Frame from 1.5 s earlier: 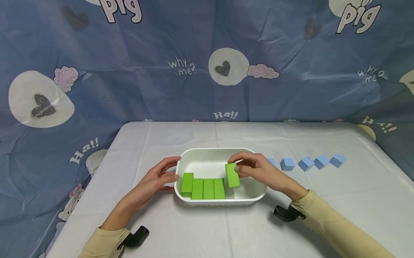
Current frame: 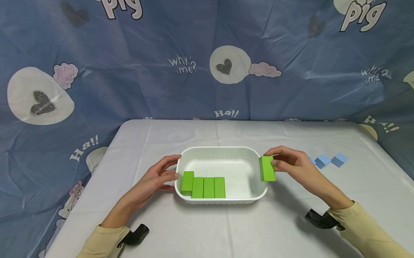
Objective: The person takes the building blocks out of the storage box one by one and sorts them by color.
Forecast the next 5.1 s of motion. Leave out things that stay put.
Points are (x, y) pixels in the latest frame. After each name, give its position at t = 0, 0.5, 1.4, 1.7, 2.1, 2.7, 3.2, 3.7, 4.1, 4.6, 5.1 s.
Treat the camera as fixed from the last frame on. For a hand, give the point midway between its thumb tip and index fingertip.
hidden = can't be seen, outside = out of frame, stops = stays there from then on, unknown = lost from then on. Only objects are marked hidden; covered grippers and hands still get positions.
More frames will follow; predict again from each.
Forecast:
green rectangular block: (267, 168) (279, 182) (276, 189) (276, 195) stops
right hand: (264, 160) (274, 170) (268, 177) (271, 175) (269, 167) (250, 167) (230, 175) (217, 180) (215, 185) (215, 184) (218, 178)

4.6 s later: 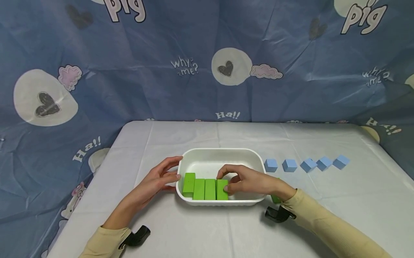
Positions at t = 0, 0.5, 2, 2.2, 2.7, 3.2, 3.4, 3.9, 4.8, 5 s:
green rectangular block: (223, 189) (224, 186) (253, 171) (260, 170) (277, 170) (291, 177) (296, 180) (300, 187) stops
right hand: (217, 185) (219, 179) (246, 162) (253, 160) (271, 160) (283, 167) (287, 170) (290, 177) (291, 170) (288, 168)

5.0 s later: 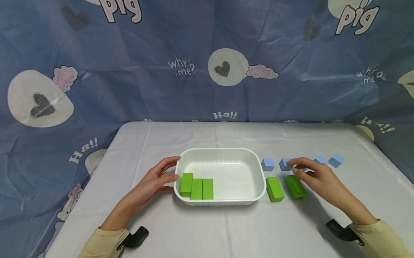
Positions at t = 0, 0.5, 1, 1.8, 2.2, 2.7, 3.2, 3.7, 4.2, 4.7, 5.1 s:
green rectangular block: (208, 189) (208, 189) (208, 189) (208, 189) (208, 189) (208, 189) (209, 189) (211, 186) (212, 179) (214, 178) (222, 177)
right hand: (285, 167) (270, 164) (247, 166) (214, 178) (208, 182) (203, 186) (203, 187) (204, 183) (205, 176) (208, 173) (216, 171)

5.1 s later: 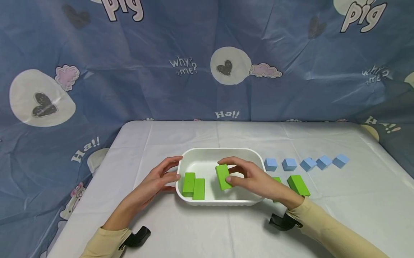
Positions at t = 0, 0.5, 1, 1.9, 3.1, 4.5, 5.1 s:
green rectangular block: (224, 177) (232, 176) (243, 175) (275, 169) (316, 169) (321, 184) (321, 185)
right hand: (218, 172) (226, 169) (239, 168) (271, 161) (312, 162) (316, 175) (309, 166)

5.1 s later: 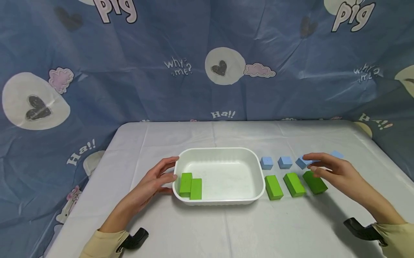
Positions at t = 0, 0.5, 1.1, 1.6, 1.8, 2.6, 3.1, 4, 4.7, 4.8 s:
green rectangular block: (196, 188) (196, 188) (196, 188) (196, 188) (196, 188) (196, 188) (197, 189) (204, 183) (207, 176) (208, 177)
right hand: (304, 163) (275, 162) (242, 171) (221, 178) (212, 181) (195, 184) (194, 186) (199, 176) (203, 168) (204, 168)

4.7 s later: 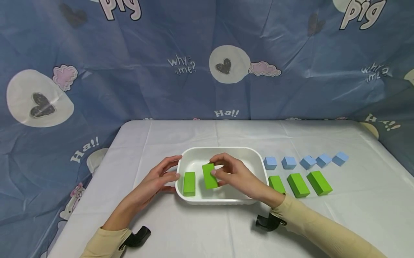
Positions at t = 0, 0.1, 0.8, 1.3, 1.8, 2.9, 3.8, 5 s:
green rectangular block: (210, 176) (211, 176) (223, 171) (238, 167) (257, 162) (295, 158) (325, 163) (337, 180)
right hand: (206, 168) (207, 168) (219, 163) (235, 158) (255, 155) (293, 149) (322, 154) (329, 169)

